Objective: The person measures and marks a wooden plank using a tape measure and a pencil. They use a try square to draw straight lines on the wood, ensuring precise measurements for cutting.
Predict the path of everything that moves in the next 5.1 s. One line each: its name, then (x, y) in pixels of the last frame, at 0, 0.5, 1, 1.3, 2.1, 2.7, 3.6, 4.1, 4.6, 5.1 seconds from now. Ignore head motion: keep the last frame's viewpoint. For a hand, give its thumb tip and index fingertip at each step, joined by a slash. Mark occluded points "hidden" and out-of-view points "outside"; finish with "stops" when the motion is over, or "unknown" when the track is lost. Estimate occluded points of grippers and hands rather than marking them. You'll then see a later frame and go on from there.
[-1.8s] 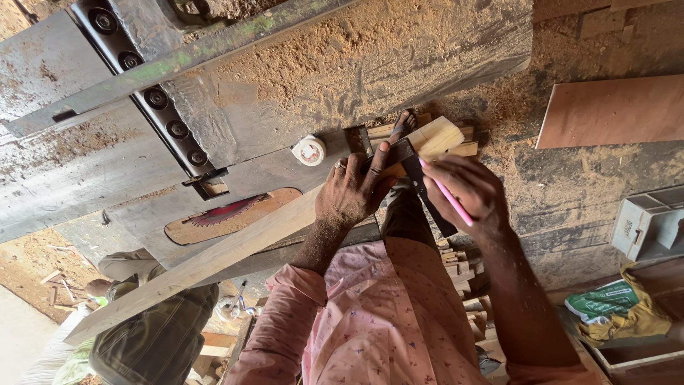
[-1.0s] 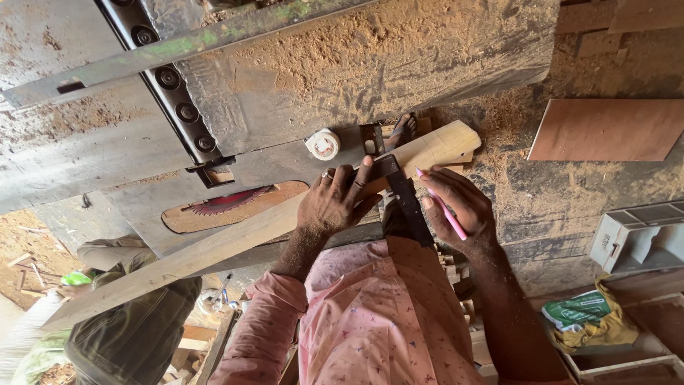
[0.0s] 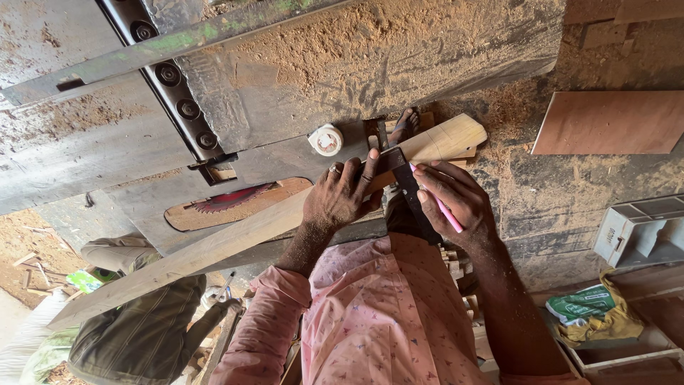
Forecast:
long wooden plank: (271, 222) (273, 223) (269, 223) (264, 228) (251, 245) (270, 233) (292, 172) (340, 194) (392, 276) (459, 360)
metal try square: (409, 188) (409, 186) (407, 187) (401, 185) (296, 250) (305, 298) (382, 337) (401, 367) (333, 369) (311, 354)
pink pen: (438, 200) (437, 198) (434, 195) (446, 217) (417, 222) (341, 202) (335, 145) (433, 213) (525, 375) (490, 372)
left hand: (380, 195)/(372, 150) (381, 194)/(372, 149) (378, 195)/(368, 149) (373, 195)/(362, 149) (258, 248)/(242, 251) (296, 284)/(299, 282) (368, 334)/(362, 328) (401, 362)/(402, 356) (335, 368)/(337, 359) (309, 354)/(306, 342)
right hand: (420, 189)/(418, 170) (419, 188)/(417, 169) (414, 187)/(411, 168) (423, 200)/(419, 191) (396, 224)/(391, 210) (339, 218)/(324, 194) (339, 166)/(333, 148) (421, 219)/(419, 210) (501, 373)/(514, 358) (475, 378)/(483, 361)

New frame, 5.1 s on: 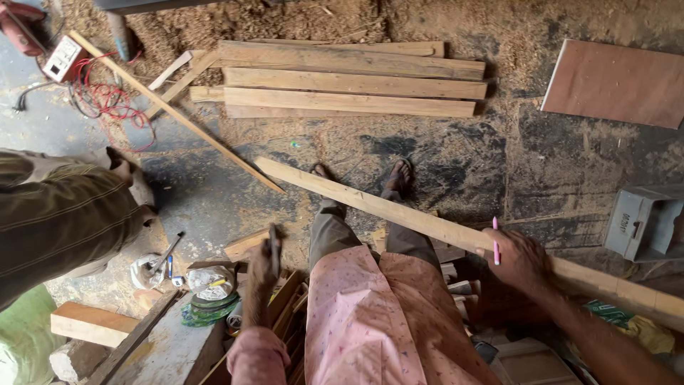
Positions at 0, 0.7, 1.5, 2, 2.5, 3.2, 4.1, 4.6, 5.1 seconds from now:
long wooden plank: (460, 236) (515, 236) (510, 177) (451, 142) (466, 165) (412, 164) (339, 96) (344, 93) (340, 78)
metal try square: (275, 248) (306, 262) (380, 256) (399, 297) (354, 290) (293, 221) (269, 107) (269, 101) (260, 91)
pink pen: (496, 241) (532, 239) (541, 177) (498, 147) (488, 162) (437, 168) (412, 114) (419, 114) (423, 96)
left hand: (273, 245)/(271, 233) (313, 257)/(309, 270) (378, 266)/(367, 261) (396, 299)/(383, 304) (354, 297)/(344, 300) (276, 217)/(275, 216) (259, 80)/(263, 76) (259, 80)/(263, 72) (253, 51)/(256, 48)
right hand: (479, 251)/(487, 233) (516, 249)/(527, 226) (528, 190)/(530, 170) (490, 160)/(495, 142) (480, 172)/(480, 156) (430, 172)/(432, 159) (402, 118)/(411, 110) (408, 116)/(418, 106) (409, 102)/(417, 94)

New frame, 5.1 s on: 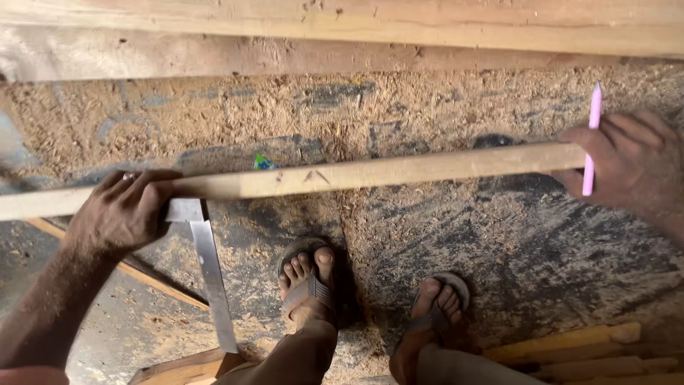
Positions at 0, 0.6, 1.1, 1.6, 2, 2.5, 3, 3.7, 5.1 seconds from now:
long wooden plank: (369, 173) (287, 213) outside (630, 126) (485, 182) (476, 154) (439, 154) (418, 144) (385, 172)
metal try square: (208, 262) (25, 353) (60, 333) (305, 277) (224, 292) (139, 254) (113, 248) (106, 260) (340, 255)
pink pen: (592, 139) (372, 179) outside (604, 199) (534, 195) (491, 214) (550, 184) (508, 112) (507, 128)
left hand: (171, 189)/(169, 184) (67, 256)/(75, 236) (33, 294)/(46, 269) (259, 223)/(280, 180) (177, 249)/(182, 223) (117, 229)/(129, 202) (129, 241)/(130, 214) (108, 247)/(102, 220) (304, 227)/(285, 217)
right hand: (552, 162)/(569, 136) (345, 226)/(330, 176) outside outside (505, 174)/(502, 165) (477, 212)/(471, 188) (538, 213)/(524, 191) (500, 141)/(494, 108) (495, 123)/(488, 108)

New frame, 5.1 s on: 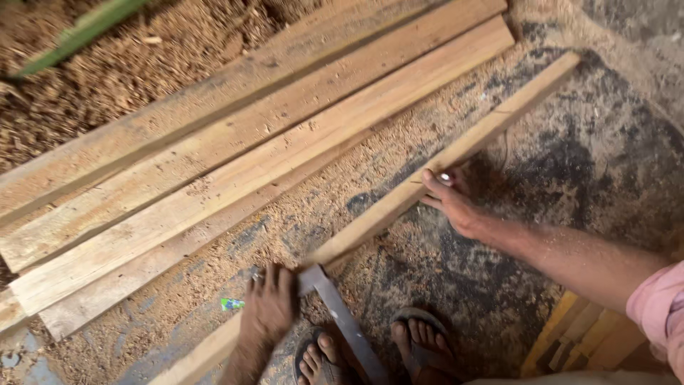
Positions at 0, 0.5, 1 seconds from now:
long wooden plank: (358, 230) (356, 157) hidden
metal try square: (338, 310) (324, 301) (289, 313)
pink pen: (446, 178) (461, 65) hidden
left hand: (302, 287)/(288, 281) (281, 276)/(257, 265) (279, 289)/(280, 273)
right hand: (426, 175)/(433, 168) (436, 52)/(426, 45) unknown

